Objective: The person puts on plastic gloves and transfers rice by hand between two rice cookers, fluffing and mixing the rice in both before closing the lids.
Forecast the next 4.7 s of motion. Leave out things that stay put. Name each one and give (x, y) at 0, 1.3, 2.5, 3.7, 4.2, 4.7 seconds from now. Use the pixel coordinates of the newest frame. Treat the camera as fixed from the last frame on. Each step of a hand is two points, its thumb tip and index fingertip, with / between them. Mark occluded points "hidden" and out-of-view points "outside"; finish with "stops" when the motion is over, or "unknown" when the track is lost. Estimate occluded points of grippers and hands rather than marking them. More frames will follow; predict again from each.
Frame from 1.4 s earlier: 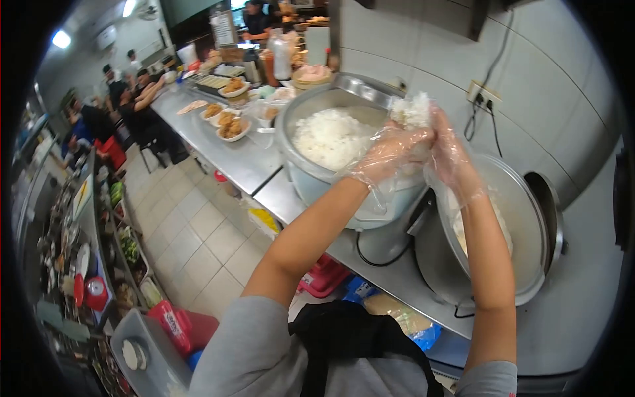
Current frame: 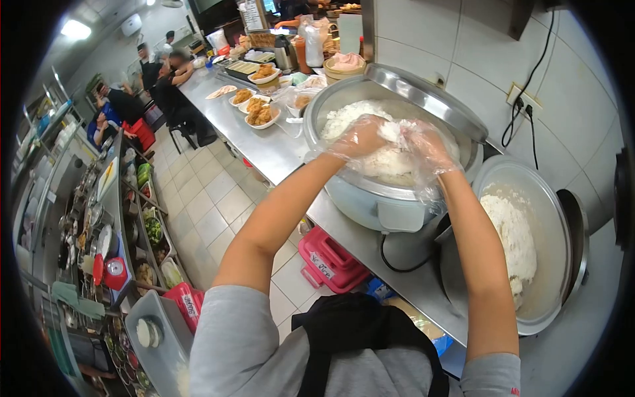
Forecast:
left hand: (395, 149)/(386, 123) (393, 124)/(387, 109) (397, 138)/(396, 111) (369, 152)/(362, 129) (389, 123)/(382, 108) (394, 107)/(374, 102)
right hand: (400, 128)/(406, 128) (420, 143)/(416, 134) (413, 161)/(418, 144) (397, 165)/(390, 143) (398, 119)/(393, 118) (390, 123)/(396, 122)

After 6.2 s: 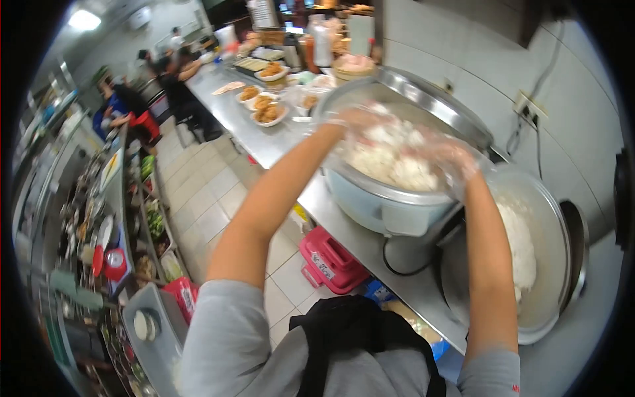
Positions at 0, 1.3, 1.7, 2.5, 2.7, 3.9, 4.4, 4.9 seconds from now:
left hand: (378, 143)/(391, 115) (382, 118)/(382, 102) (380, 163)/(371, 115) (387, 126)/(382, 118) (390, 126)/(375, 102) (404, 154)/(397, 117) (381, 140)/(379, 116) (378, 127)/(382, 110)
right hand: (408, 156)/(415, 133) (397, 127)/(417, 128) (418, 151)/(414, 125) (410, 134)/(425, 126) (403, 159)/(413, 127) (410, 143)/(412, 117) (406, 139)/(414, 121) (406, 132)/(419, 125)

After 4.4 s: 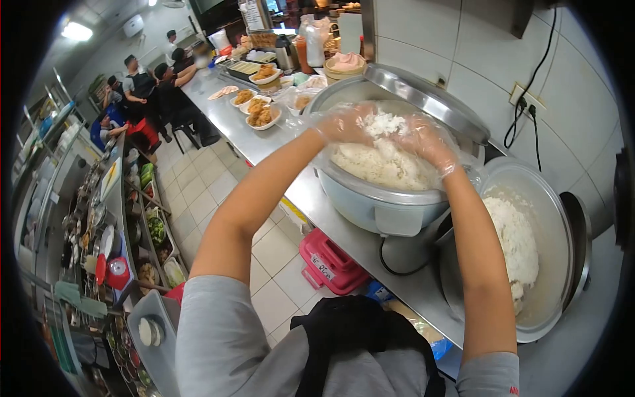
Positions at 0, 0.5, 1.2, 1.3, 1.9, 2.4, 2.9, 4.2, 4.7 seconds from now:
left hand: (372, 140)/(368, 115) (368, 127)/(372, 109) (366, 136)/(360, 114) (370, 124)/(359, 104) (371, 119)/(366, 100) (381, 163)/(385, 119) (371, 117)/(370, 97) (376, 123)/(364, 103) (368, 139)/(379, 116)
right hand: (396, 138)/(405, 118) (396, 130)/(409, 122) (399, 137)/(403, 129) (397, 126)/(409, 122) (398, 133)/(396, 114) (402, 175)/(396, 141) (398, 131)/(412, 121) (419, 156)/(418, 136) (404, 167)/(398, 143)

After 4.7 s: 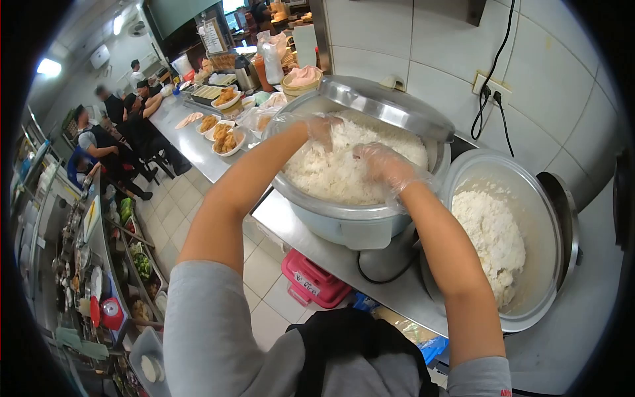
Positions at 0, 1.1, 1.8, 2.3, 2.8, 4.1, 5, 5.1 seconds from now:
left hand: (328, 156)/(338, 129) (333, 144)/(340, 138) (346, 177)/(364, 157) (387, 192)/(398, 157) (393, 149)/(392, 139) (311, 128)/(310, 124) (355, 120)/(355, 106) (372, 121)/(374, 108)
right hand: (366, 180)/(358, 157) (364, 172)/(358, 143) (377, 152)/(382, 140) (401, 130)/(406, 120) (421, 118)/(428, 101) (414, 122)/(424, 99) (419, 117)/(429, 97) (421, 116)/(433, 97)

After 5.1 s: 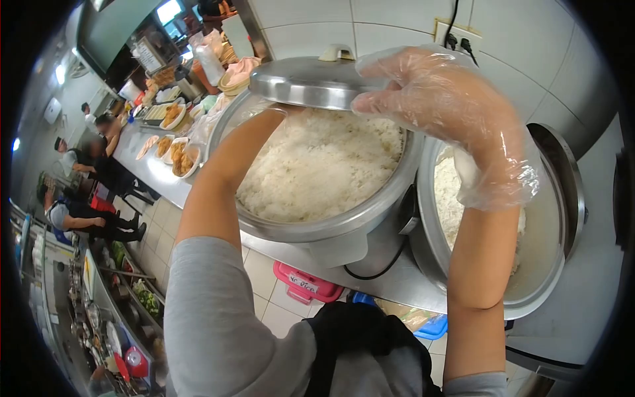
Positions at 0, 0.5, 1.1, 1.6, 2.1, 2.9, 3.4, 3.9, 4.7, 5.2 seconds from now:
steel rice cooker lid with pale handle: (325, 84) (321, 90) (332, 90) hidden hidden (327, 88) (324, 88) (323, 90) (326, 82) (343, 81)
left hand: (321, 104)/(321, 87) (373, 124)/(381, 106) (323, 143)/(329, 119) (347, 167)/(334, 139) (392, 135)/(389, 112) (288, 118)/(281, 99) (289, 126)/(283, 103) (249, 145)/(250, 140) (329, 119)/(332, 97) (287, 107)/(287, 89)
right hand: (367, 103)/(381, 67) (355, 114)/(371, 79) (372, 103)/(386, 69) unknown

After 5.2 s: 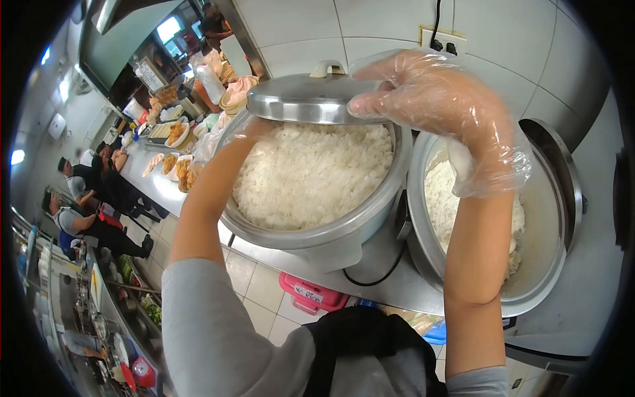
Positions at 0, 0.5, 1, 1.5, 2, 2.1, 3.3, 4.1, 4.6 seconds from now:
steel rice cooker lid with pale handle: (319, 99) (387, 132) (394, 118) (340, 105) stops
metal inner rice pot: (486, 213) (486, 213) (486, 213) (495, 220) (491, 219) (490, 218) (491, 219) (499, 221) (492, 219)
left hand: (283, 123)/(283, 107) (267, 143)/(267, 126) (409, 119)/(413, 108) (486, 140)/(489, 136) (475, 137)/(479, 131) (475, 138)/(478, 131) (460, 119)/(459, 113) (468, 130)/(473, 125) (470, 136)/(473, 129)
right hand: (368, 106)/(376, 76) (472, 40)/(449, 23) (504, 216)/(508, 202) (484, 280)/(477, 268) (473, 258)/(467, 248) (493, 281)/(486, 271) (505, 218)/(509, 204) (444, 180)/(446, 172) (495, 202)/(494, 175)

